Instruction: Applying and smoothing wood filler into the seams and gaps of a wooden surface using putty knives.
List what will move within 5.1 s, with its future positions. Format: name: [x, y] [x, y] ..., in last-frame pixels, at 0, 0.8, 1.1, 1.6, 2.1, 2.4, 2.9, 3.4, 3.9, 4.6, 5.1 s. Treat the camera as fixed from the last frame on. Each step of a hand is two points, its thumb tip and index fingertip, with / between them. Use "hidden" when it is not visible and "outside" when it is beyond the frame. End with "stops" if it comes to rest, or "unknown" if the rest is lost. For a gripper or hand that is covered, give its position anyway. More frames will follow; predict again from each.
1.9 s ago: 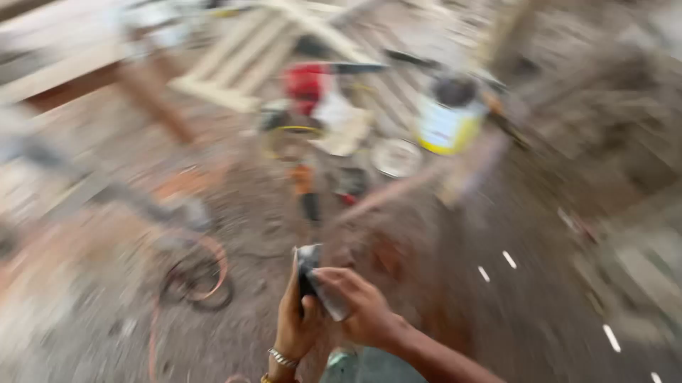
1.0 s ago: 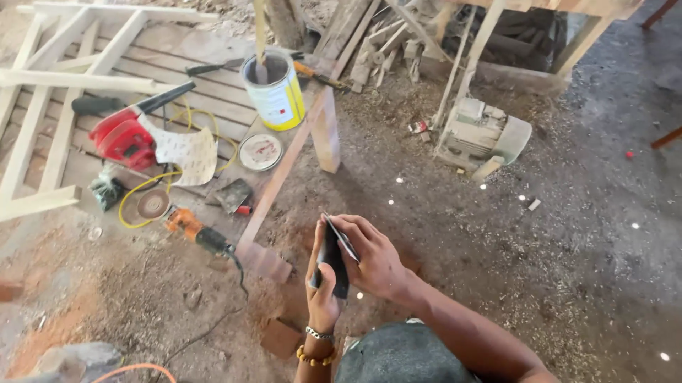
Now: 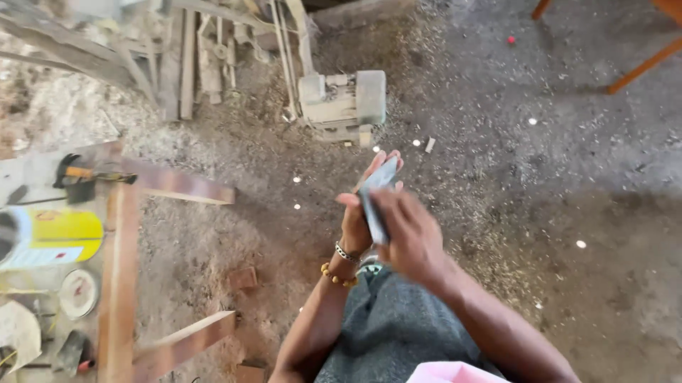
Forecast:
square metal plate scraper: [375, 218] outside outside outside outside outside outside outside outside outside outside
black-handled putty knife: [379, 177] outside outside outside outside outside outside outside outside outside outside
left hand: [339, 200]/[383, 153] outside outside outside outside outside outside outside outside outside outside
right hand: [381, 224]/[372, 198] outside outside outside outside outside outside outside outside outside unknown

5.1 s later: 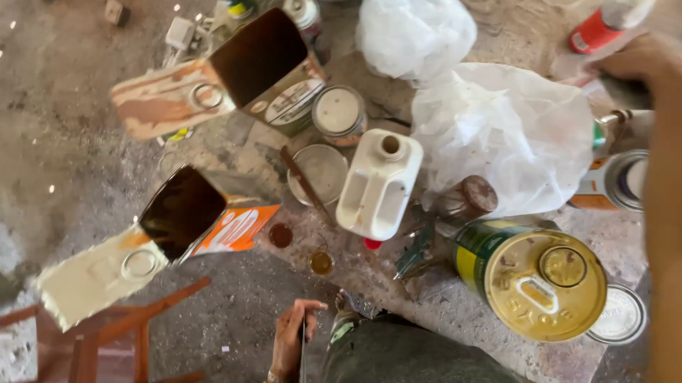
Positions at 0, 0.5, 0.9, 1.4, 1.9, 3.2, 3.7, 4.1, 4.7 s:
square metal plate scraper: [303, 349] [252, 371] [159, 337] [3, 286] outside outside outside outside outside
black-handled putty knife: [464, 191] [332, 281] [215, 361] hidden hidden hidden hidden hidden outside
white hardener tube with black cap: [505, 152] [408, 261] [178, 347] [61, 303] outside outside outside outside outside
left hand: [301, 302]/[322, 305] [239, 316]/[269, 330] [112, 318]/[136, 316] outside outside outside outside outside outside

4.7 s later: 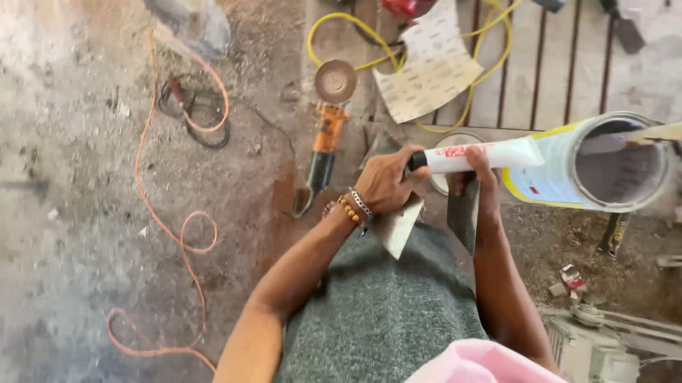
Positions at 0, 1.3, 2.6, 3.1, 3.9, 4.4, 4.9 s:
square metal plate scraper: [395, 221] [331, 223] [331, 253] [334, 254] [339, 254] [348, 257] [368, 260]
black-handled putty knife: [462, 216] [522, 219] [518, 223] [515, 227] [524, 232] [530, 236] [504, 213]
white hardener tube with black cap: [474, 156] [484, 201] [488, 206] [485, 206] [496, 213] [484, 216] [416, 216]
left hand: [424, 173]/[420, 155] [346, 151]/[354, 157] [337, 192]/[348, 202] [341, 196]/[352, 206] [347, 199]/[349, 197] [373, 203]/[377, 189] [403, 210]/[403, 210]
right hand: [471, 154]/[460, 169] [478, 179]/[469, 191] [466, 179]/[476, 187] [469, 179]/[472, 191] [470, 191]/[474, 201] [464, 196]/[473, 204] [410, 231]/[432, 215]

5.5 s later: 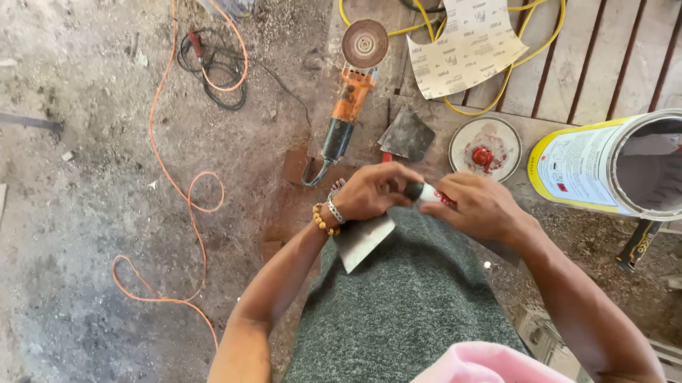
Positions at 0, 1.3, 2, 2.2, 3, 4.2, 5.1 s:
square metal plate scraper: [362, 239] [336, 231] [331, 223] [328, 179] [356, 167] [303, 135] [377, 155]
black-handled putty knife: [501, 249] [470, 217] [457, 207] [437, 156] [416, 202] [417, 229] [455, 154]
white hardener tube with black cap: [435, 197] [435, 212] [414, 200] [414, 142] [415, 98] stops
left hand: [411, 204]/[418, 187] [387, 196]/[397, 182] [368, 180]/[372, 167] [305, 140]/[316, 142] [344, 160]/[347, 153] [277, 127]/[281, 123] [353, 148]/[369, 144]
right hand: [425, 211]/[442, 198] [417, 183]/[407, 199] [391, 176]/[386, 186] [394, 115]/[413, 120] [457, 149]/[426, 176] [396, 180]/[405, 189] [459, 171]/[473, 149]

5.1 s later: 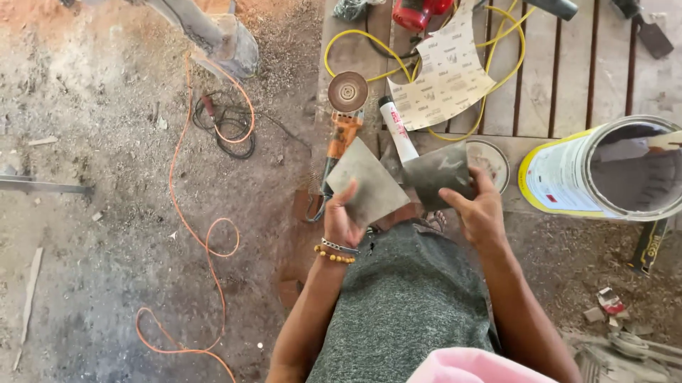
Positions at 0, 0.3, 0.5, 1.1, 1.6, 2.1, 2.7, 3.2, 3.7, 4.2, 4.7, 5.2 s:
square metal plate scraper: [368, 184] [387, 187] [381, 188] [362, 176] [399, 204] [376, 216] [299, 224] [256, 259] [376, 221] [508, 227] [551, 227] [551, 178]
black-handled putty knife: [439, 176] [427, 187] [422, 201] [432, 192] [425, 156] [420, 152] [342, 218] [413, 214] [530, 251] outside outside outside
long wooden stirring stick: [661, 141] [661, 141] [661, 141] [661, 141] [661, 141] [661, 141] [661, 141] [661, 141] [661, 141] outside outside outside
left hand: [344, 180]/[360, 175] [370, 177]/[390, 174] [375, 182]/[383, 175] [356, 179]/[363, 195] [391, 197]/[392, 199] [363, 202]/[380, 202] [286, 215]/[291, 205] [236, 260]/[240, 244] [359, 213]/[370, 207] [503, 222]/[511, 207] [550, 220]/[557, 209] [551, 168]/[532, 157]
right hand: [445, 191]/[455, 170] [434, 200]/[443, 188] [429, 219]/[423, 201] [430, 221]/[425, 197] [430, 198]/[417, 169] [423, 171]/[428, 150] [366, 236]/[356, 231] [422, 225]/[419, 208] [549, 257]/[545, 237] outside outside outside

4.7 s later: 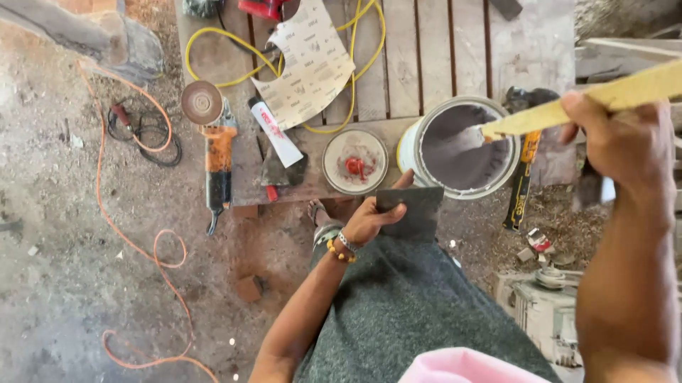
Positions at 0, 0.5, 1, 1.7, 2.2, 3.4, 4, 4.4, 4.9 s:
square metal plate scraper: [409, 213] [399, 167] [426, 159] [393, 234] [218, 193] [233, 211] [299, 184] [289, 211] [224, 221]
black-handled putty knife: [593, 187] [638, 223] [597, 250] [537, 258] [407, 224] [370, 190] [339, 207] [356, 202] [197, 289]
long wooden stirring stick: [575, 107] [582, 130] [591, 147] [527, 162] stops
left hand: [404, 207]/[415, 193] [392, 159]/[384, 147] [424, 150]/[412, 139] [387, 255]/[407, 266] [176, 200]/[200, 177] [198, 211]/[232, 195] [278, 181]/[292, 169] [257, 210]/[277, 190] [213, 222]/[225, 223]
right hand: [543, 109]/[534, 124] [634, 111]/[621, 144] [621, 130]/[597, 163] [567, 214]/[544, 213] [411, 242]/[412, 218] [379, 210]/[367, 183] [359, 220]/[333, 208] [377, 227]/[340, 216] [207, 308]/[175, 293]

